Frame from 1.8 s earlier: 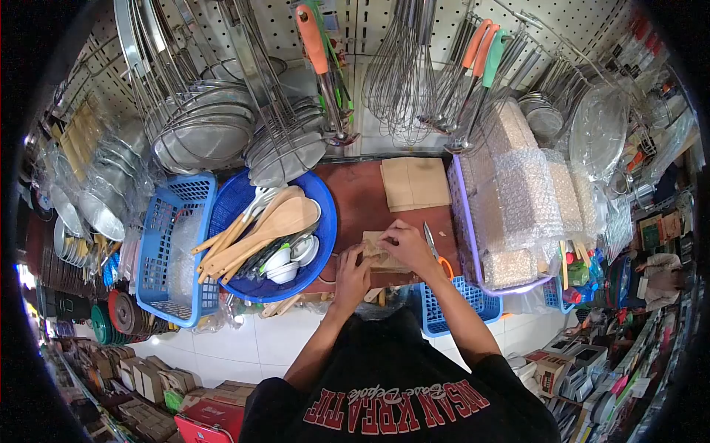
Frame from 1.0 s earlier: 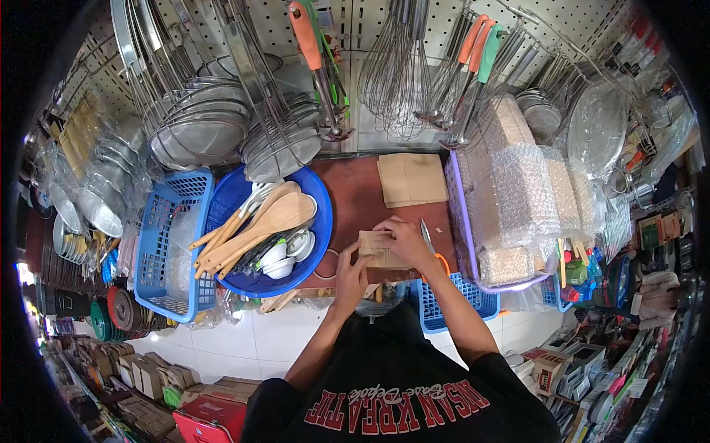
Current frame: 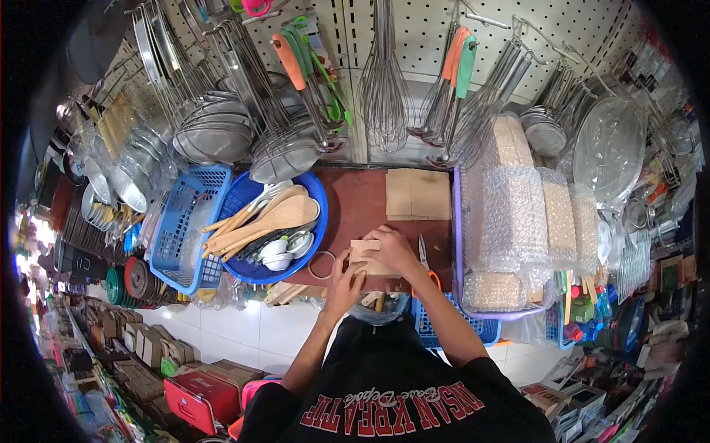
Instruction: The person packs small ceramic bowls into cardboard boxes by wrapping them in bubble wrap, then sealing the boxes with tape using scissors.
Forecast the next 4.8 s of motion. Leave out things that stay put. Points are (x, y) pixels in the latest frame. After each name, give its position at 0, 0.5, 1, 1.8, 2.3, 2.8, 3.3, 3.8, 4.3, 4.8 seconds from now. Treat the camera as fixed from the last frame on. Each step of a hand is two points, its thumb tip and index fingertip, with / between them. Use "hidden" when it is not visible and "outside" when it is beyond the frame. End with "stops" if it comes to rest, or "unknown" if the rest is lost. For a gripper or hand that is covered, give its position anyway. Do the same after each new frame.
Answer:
small cardboard box: (374, 258) (373, 258) (370, 258) (371, 258) (373, 267) (375, 267) (375, 255) (373, 256) (375, 260) (349, 262)
left hand: (360, 272)/(363, 265) (362, 273)/(364, 265) (361, 274)/(364, 267) (366, 277)/(366, 255) (353, 253)/(360, 253) (338, 258)/(355, 269) (375, 268)/(377, 243) (376, 279)/(368, 239) (370, 274)/(366, 242) (317, 287)/(318, 277)
right hand: (366, 249)/(368, 240) (365, 250)/(367, 239) (367, 248)/(368, 241) (373, 244)/(369, 237) (418, 274)/(414, 246) (392, 280)/(398, 244) (403, 270)/(397, 241) (390, 275)/(389, 239) (388, 276)/(389, 237) (362, 270)/(365, 246)

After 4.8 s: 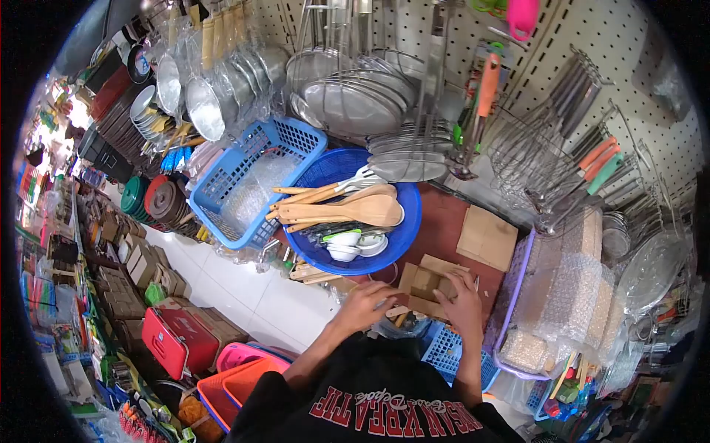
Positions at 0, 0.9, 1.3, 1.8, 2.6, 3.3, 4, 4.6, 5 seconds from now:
blue-patterned small bowl: hidden hidden hidden (369, 231) (347, 253) (345, 247) (346, 244) (354, 236) (355, 236)
left hand: (394, 300)/(400, 291) (330, 238)/(332, 235) (331, 240)/(332, 237) (333, 245)/(334, 243) (335, 243)/(335, 236) (333, 233)/(334, 211) (332, 219)/(340, 204) (334, 207)/(342, 190) (335, 206)/(341, 190)
right hand: (437, 296)/(448, 275) (354, 256)/(348, 241) (365, 253)/(363, 240) (380, 243)/(383, 233) (345, 261)/(347, 255) (348, 245)/(350, 239) (353, 242)/(357, 236) (364, 235)/(367, 232) (365, 233)/(368, 232)

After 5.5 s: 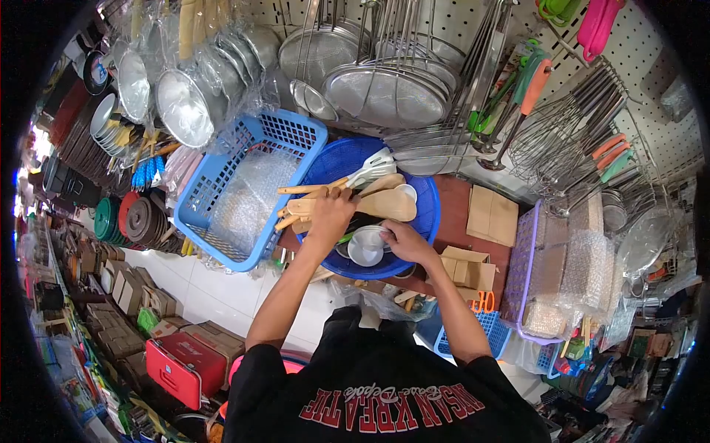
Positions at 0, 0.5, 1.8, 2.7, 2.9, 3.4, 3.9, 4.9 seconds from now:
blue-patterned small bowl: (371, 238) (377, 235) (368, 249) (408, 235) (410, 272) (445, 299) (499, 301) (489, 305)
pink-rimmed small bowl: hidden (377, 239) hidden (406, 239) (408, 276) (435, 299) (451, 295) (485, 307)
left hand: (347, 209)/(354, 197) (348, 219)/(359, 201) (349, 248)/(349, 242) (361, 261)/(358, 244) (381, 273)/(403, 267) (428, 295)/(432, 278) (442, 287)/(453, 283) (479, 306)/(482, 289)
right hand: (381, 234)/(383, 231) (390, 236)/(389, 231) (372, 260)/(372, 252) (426, 245)/(425, 242) (429, 283)/(425, 282) (450, 301)/(453, 285) (495, 297)/(494, 290) (493, 302)/(496, 296)

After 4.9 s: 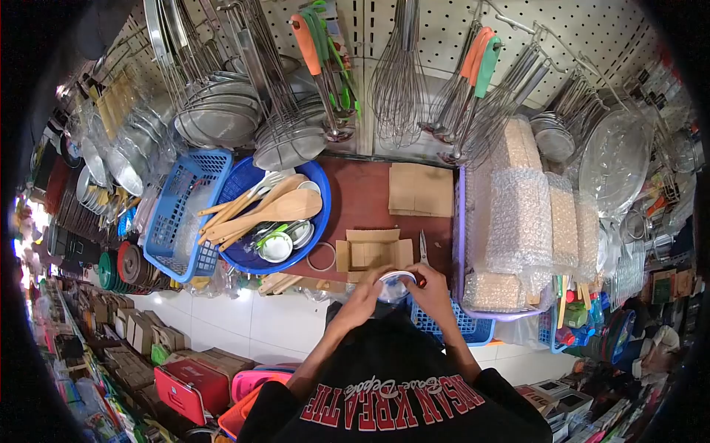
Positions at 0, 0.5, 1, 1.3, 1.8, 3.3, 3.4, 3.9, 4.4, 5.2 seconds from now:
blue-patterned small bowl: (395, 284) (376, 248) (367, 250) (361, 242) stops
pink-rimmed small bowl: (394, 287) (377, 254) hidden hidden hidden hidden hidden hidden hidden hidden
roll of clear tape: (321, 256) (321, 256) (321, 256) (321, 256) (321, 256) (321, 256) (321, 256) (324, 258) (338, 264) (359, 272)
left hand: (384, 286)/(387, 267) (375, 276)/(357, 229) (370, 269)/(357, 233) (363, 264)/(352, 234) (364, 272)/(346, 239) (353, 265)/(348, 245) (352, 265)/(348, 245) (331, 276)/(329, 268) (341, 282)/(338, 274) (368, 301)/(367, 296)
right hand: (403, 280)/(407, 273) (388, 252)/(389, 241) (382, 256)/(382, 242) (409, 250)/(419, 233) (393, 261)/(401, 244) (391, 265)/(394, 247) (391, 264)/(392, 247) (391, 264)/(392, 247) (391, 261)/(397, 241) (369, 296)/(363, 285)

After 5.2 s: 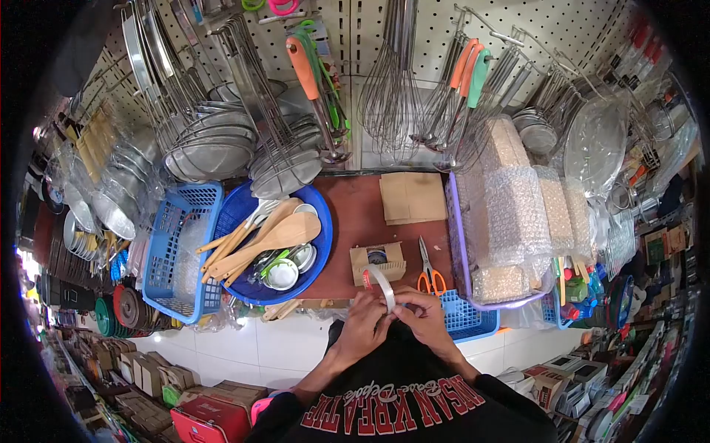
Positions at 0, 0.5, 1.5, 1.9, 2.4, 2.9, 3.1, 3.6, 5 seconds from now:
roll of clear tape: (378, 288) (373, 294) (372, 309) (371, 311) (342, 315) (350, 303) (348, 303) (341, 308) (324, 282)
orange-handled scissors: (428, 269) (428, 269) (428, 269) (428, 269) (428, 270) (426, 284) (404, 306) (386, 315) (424, 275)
left hand: (391, 314)/(389, 309) (388, 317)/(386, 308) (378, 314)/(375, 296) (376, 315)/(373, 299) (352, 312)/(353, 310) (339, 299)/(344, 298) (337, 296)/(341, 295) (331, 298)/(336, 299) (360, 303)/(344, 271)
right hand: (392, 309)/(384, 300) (394, 307)/(395, 296) (385, 309)/(386, 305) (384, 315)/(381, 311) (427, 287)/(436, 271) (426, 310)/(431, 284) (413, 328)/(412, 295) (400, 326)/(394, 301) (427, 287)/(433, 274)

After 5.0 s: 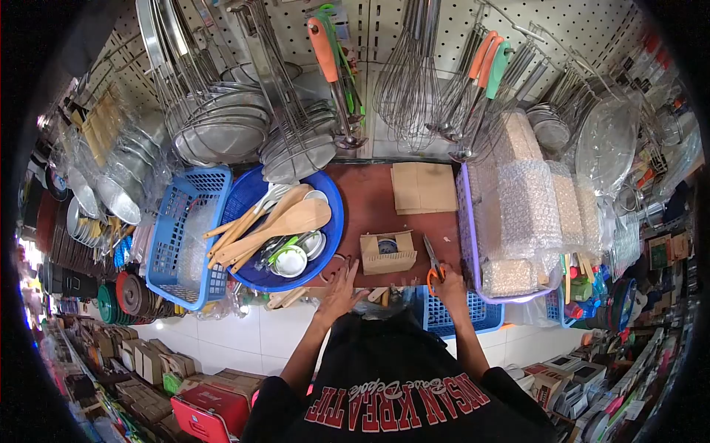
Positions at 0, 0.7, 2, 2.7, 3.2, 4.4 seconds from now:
left hand: (368, 292)/(354, 259) (379, 296)/(355, 258) (369, 259)/(366, 247) (369, 266)/(366, 254) (369, 268)/(365, 253) (371, 269)/(369, 262)
right hand: (437, 278)/(442, 266) (430, 274)/(432, 265) (412, 278)/(413, 275) (380, 254)/(383, 250) (375, 253)/(377, 249) (374, 251)/(382, 240)

